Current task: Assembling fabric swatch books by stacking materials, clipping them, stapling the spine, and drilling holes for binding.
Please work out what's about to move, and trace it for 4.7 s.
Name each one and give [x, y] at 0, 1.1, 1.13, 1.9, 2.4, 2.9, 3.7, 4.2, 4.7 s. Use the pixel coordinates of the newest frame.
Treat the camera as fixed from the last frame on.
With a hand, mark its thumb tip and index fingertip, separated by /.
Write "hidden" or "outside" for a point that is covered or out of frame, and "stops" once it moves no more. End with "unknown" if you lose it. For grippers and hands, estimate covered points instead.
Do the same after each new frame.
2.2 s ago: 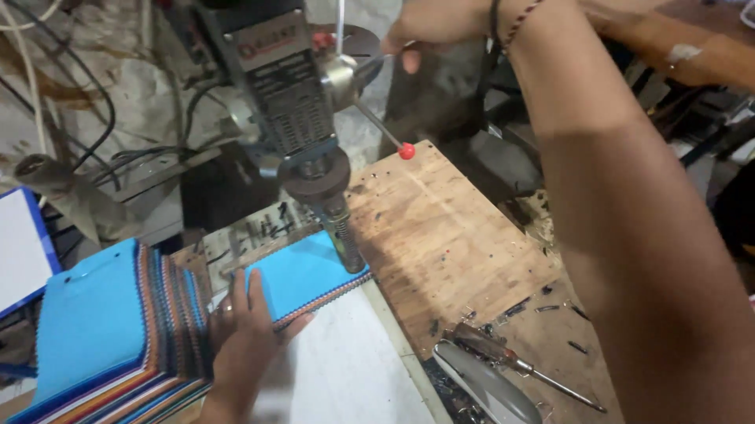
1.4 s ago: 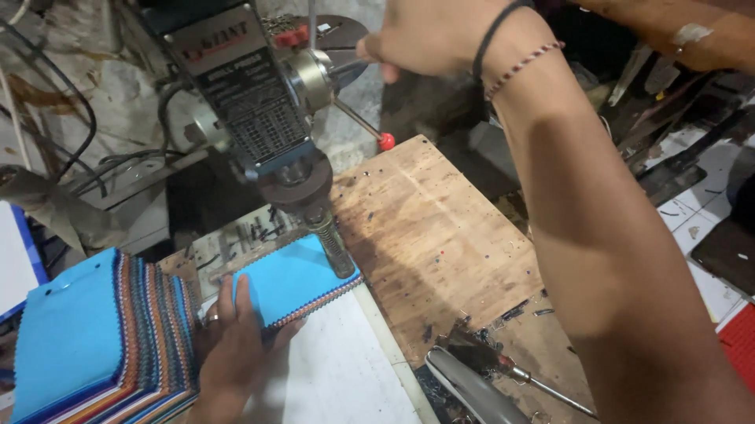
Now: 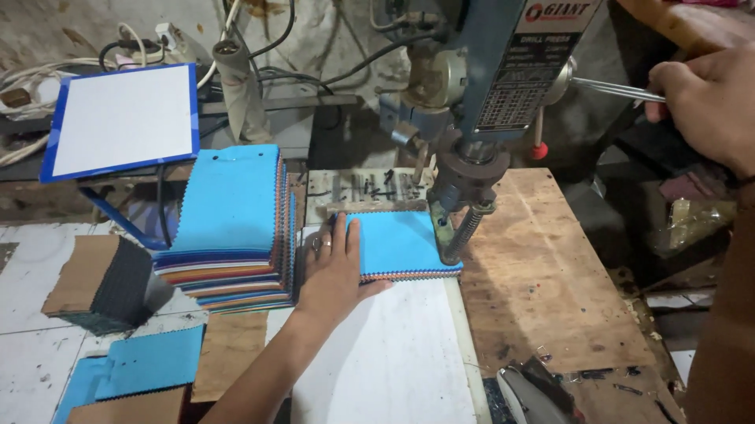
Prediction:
right hand: [654, 69]/[652, 117] [667, 75]/[654, 119] [665, 74]/[656, 124] [656, 83]/[644, 135] [658, 88]/[641, 140] [609, 112]/[625, 157] [611, 114]/[631, 151] [604, 116]/[637, 162] [600, 119]/[628, 162]

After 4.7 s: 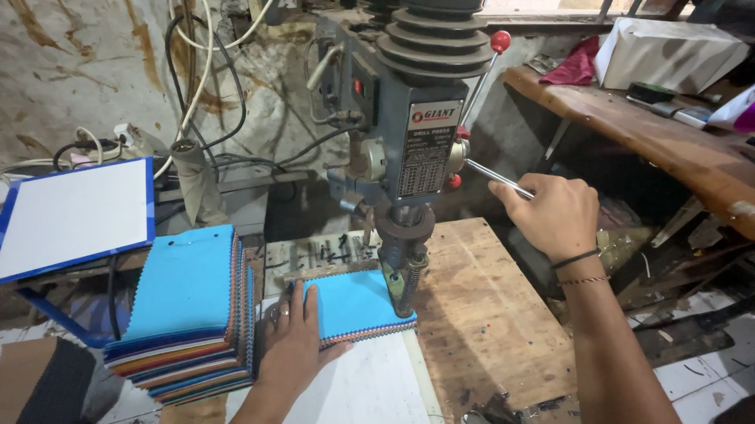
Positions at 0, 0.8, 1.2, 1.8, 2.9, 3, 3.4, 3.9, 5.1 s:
right hand: [495, 183]/[524, 214] [494, 187]/[520, 215] [493, 189]/[520, 208] [493, 191]/[522, 215] [499, 201]/[523, 226] [501, 196]/[512, 223] [504, 199]/[515, 224] [506, 195]/[520, 222] [500, 197]/[513, 227]

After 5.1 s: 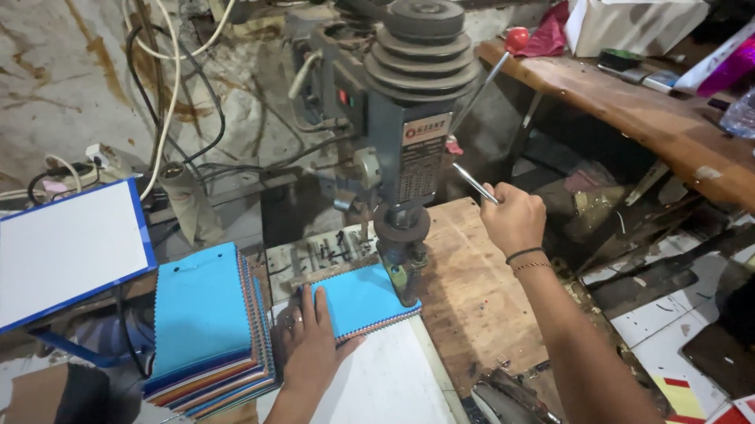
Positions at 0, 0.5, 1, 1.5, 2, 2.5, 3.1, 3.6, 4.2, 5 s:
right hand: [488, 188]/[503, 217] [487, 190]/[501, 217] [486, 190]/[500, 218] [485, 190]/[498, 218] [482, 190]/[496, 218] [481, 189]/[496, 216] [467, 194]/[484, 217] [464, 195]/[476, 217] [463, 194]/[475, 213] [464, 194]/[476, 211]

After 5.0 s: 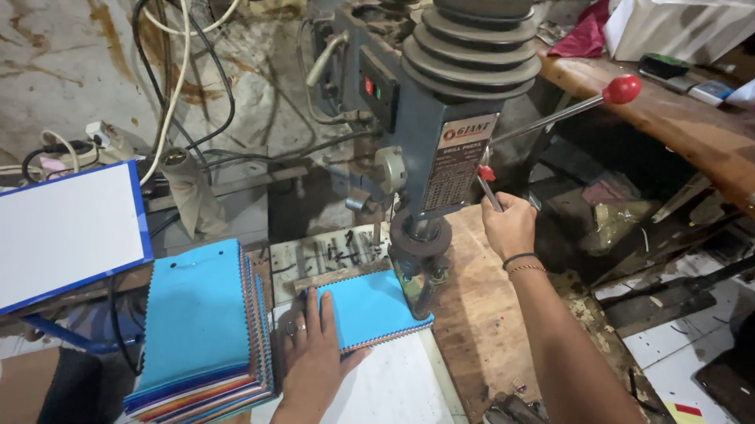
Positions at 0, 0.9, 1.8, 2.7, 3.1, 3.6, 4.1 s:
small blue-topped fabric swatch book: [370, 310] [371, 308] [371, 307] [365, 313] [366, 317] [361, 312] [364, 327]
drill press feed handle with red knobs: [487, 171] [495, 161] [506, 160] [492, 156] [499, 157] [486, 160] [486, 160]
left hand: [371, 350]/[324, 294] [371, 350]/[324, 293] [373, 350]/[325, 292] [367, 357]/[321, 300] [367, 362]/[321, 305] [327, 289]/[300, 300] [344, 305]/[279, 300]
right hand: [490, 202]/[503, 222] [486, 195]/[498, 217] [485, 191]/[488, 209] [530, 115]/[527, 45] [492, 178]/[481, 151] [430, 319]/[433, 308] [425, 325]/[427, 312]

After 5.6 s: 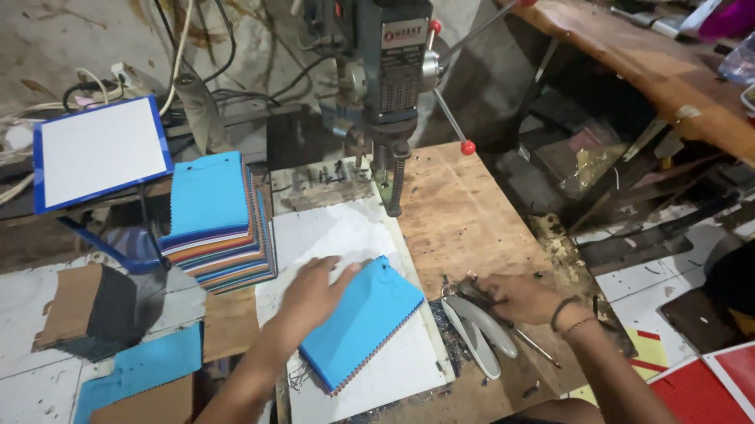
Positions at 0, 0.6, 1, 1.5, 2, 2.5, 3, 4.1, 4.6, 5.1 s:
screwdriver with brown handle: [501, 318] [446, 249] [421, 254] [413, 255] [406, 255] [401, 272] [392, 253] [483, 291] stops
left hand: [357, 263]/[338, 261] [386, 285]/[362, 275] [390, 282]/[368, 272] [390, 278]/[373, 275] [391, 275]/[376, 272] [384, 276]/[375, 289] [386, 275]/[374, 270] [396, 327]/[387, 292] [394, 325]/[385, 291] [380, 275]/[379, 272]
right hand: [491, 312]/[476, 294] [445, 263]/[450, 228] [421, 269]/[422, 239] [415, 268]/[414, 242] [407, 270]/[407, 244] [398, 290]/[394, 263] [393, 269]/[393, 254] [390, 275]/[391, 270] [386, 269]/[386, 275] [386, 262]/[388, 260]

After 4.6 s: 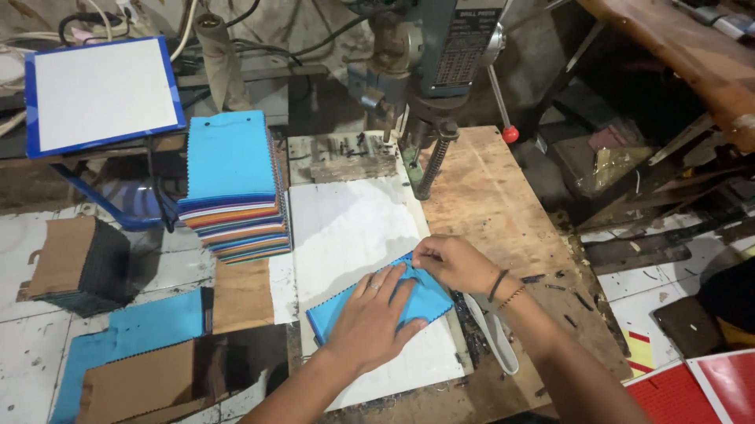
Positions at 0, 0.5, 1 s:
left hand: [425, 321]/[414, 282] [408, 264]/[405, 261] [407, 262]/[404, 263]
right hand: [415, 259]/[414, 264] [415, 251]/[415, 248] [417, 253]/[418, 250]

